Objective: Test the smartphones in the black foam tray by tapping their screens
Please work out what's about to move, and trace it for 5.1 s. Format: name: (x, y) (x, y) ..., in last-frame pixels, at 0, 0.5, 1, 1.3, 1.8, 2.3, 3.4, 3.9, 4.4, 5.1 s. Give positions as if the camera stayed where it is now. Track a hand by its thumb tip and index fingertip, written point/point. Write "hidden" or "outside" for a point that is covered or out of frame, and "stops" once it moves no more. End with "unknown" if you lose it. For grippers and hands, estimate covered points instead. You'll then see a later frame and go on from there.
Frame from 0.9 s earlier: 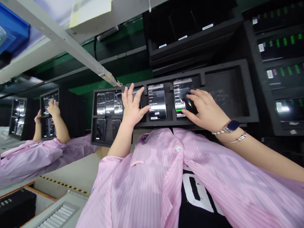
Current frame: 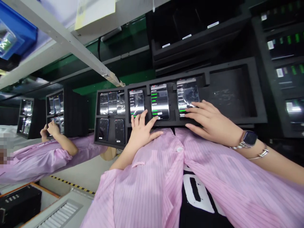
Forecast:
left hand: (163, 134)/(157, 118) (146, 93)/(128, 72) (149, 119)/(139, 105) (158, 119)/(149, 104) (144, 113)/(128, 98) (139, 113)/(133, 105) (166, 118)/(161, 107) (159, 118)/(155, 107) (142, 119)/(138, 111) (139, 119)/(140, 115)
right hand: (187, 125)/(184, 118) (198, 98)/(203, 71) (188, 113)/(187, 99) (187, 113)/(186, 100) (184, 115)/(188, 96) (182, 116)/(191, 93) (188, 125)/(196, 100) (188, 125)/(197, 99) (188, 124)/(197, 98) outside

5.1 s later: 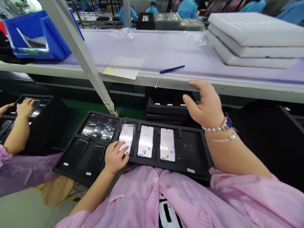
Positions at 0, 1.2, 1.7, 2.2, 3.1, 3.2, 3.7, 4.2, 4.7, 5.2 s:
blue pen: (173, 69) (193, 191) (196, 169) (191, 166) (163, 163) (165, 162) (140, 155) (142, 157) (172, 165) (222, 146)
blue pen cap: (164, 72) (164, 179) (133, 152) (125, 145) (122, 148) (122, 147) (120, 149) (119, 149) (144, 163) (194, 138)
left hand: (126, 152)/(129, 147) (162, 182)/(166, 167) (132, 151)/(131, 148) (122, 145)/(122, 143) (125, 147)/(125, 144) (125, 147)/(125, 144) (125, 148)/(127, 145) (126, 149)/(127, 146) (144, 160)/(145, 156) (184, 136)/(174, 133)
right hand: (185, 97)/(185, 82) (189, 189)/(179, 184) (182, 159)/(191, 165) (178, 159)/(185, 164) (156, 158)/(162, 161) (157, 157)/(162, 161) (134, 153)/(139, 155) (135, 153)/(142, 156) (153, 159)/(161, 162) (196, 155)/(190, 151)

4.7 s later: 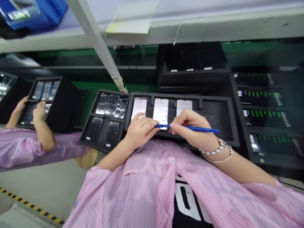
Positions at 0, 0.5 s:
blue pen: (191, 129) (252, 100)
blue pen cap: (160, 126) (213, 96)
left hand: (158, 128)/(158, 125) (210, 94)/(194, 96)
right hand: (169, 125)/(177, 129) (226, 113)/(215, 112)

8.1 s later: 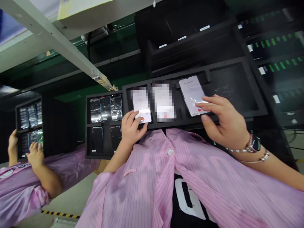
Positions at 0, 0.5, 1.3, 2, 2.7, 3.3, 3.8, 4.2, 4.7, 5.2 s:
left hand: (144, 123)/(142, 119) (145, 122)/(143, 117) (145, 121)/(143, 118) (144, 119)/(144, 115) (146, 113)/(136, 98) (142, 145)/(139, 139) (143, 123)/(138, 112) (143, 112)/(135, 98) (144, 121)/(135, 110) (142, 119)/(136, 109)
right hand: (198, 118)/(192, 110) (181, 125)/(185, 105) (169, 131)/(167, 112) (194, 123)/(213, 99) (168, 112)/(171, 93) (190, 138)/(179, 122) (170, 120)/(172, 108) (169, 107)/(170, 94) (165, 126)/(163, 112) (163, 128)/(161, 108)

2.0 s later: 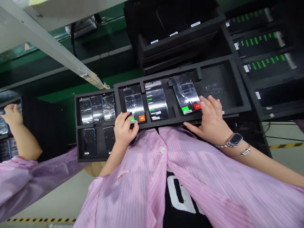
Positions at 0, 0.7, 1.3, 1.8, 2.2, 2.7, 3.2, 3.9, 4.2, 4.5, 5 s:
left hand: (135, 121)/(135, 117) (136, 115)/(125, 99) (131, 150)/(129, 143) (134, 124)/(129, 113) (133, 114)/(125, 99) (135, 123)/(126, 112) (133, 121)/(126, 111) (134, 121)/(123, 107) (133, 121)/(122, 105) (141, 117)/(129, 102) (162, 119)/(153, 103)
right hand: (184, 123)/(201, 101) (159, 114)/(161, 94) (178, 143)/(168, 126) (161, 122)/(163, 109) (159, 109)/(160, 95) (156, 128)/(154, 113) (153, 130)/(152, 110) (179, 116)/(181, 99) (189, 110)/(191, 97) (181, 106)/(185, 93) (179, 107)/(181, 100)

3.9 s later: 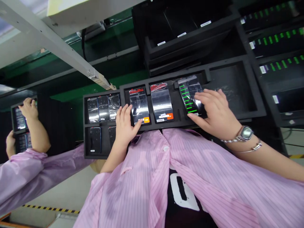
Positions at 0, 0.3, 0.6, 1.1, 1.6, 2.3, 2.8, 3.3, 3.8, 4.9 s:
left hand: (142, 120)/(131, 105) (141, 119)/(130, 104) (148, 115)/(137, 101) (170, 118)/(162, 102) (170, 124)/(162, 104) (133, 116)/(129, 108) (133, 120)/(131, 111) (134, 119)/(130, 109) (134, 118)/(130, 109) (140, 118)/(132, 107)
right hand: (188, 115)/(190, 99) (199, 109)/(201, 96) (190, 105)/(194, 92) (188, 106)/(190, 99) (191, 105)/(191, 100) (189, 115)/(188, 108) (164, 130)/(162, 113) (181, 127)/(191, 106) (189, 126)/(198, 107) (188, 123)/(193, 104)

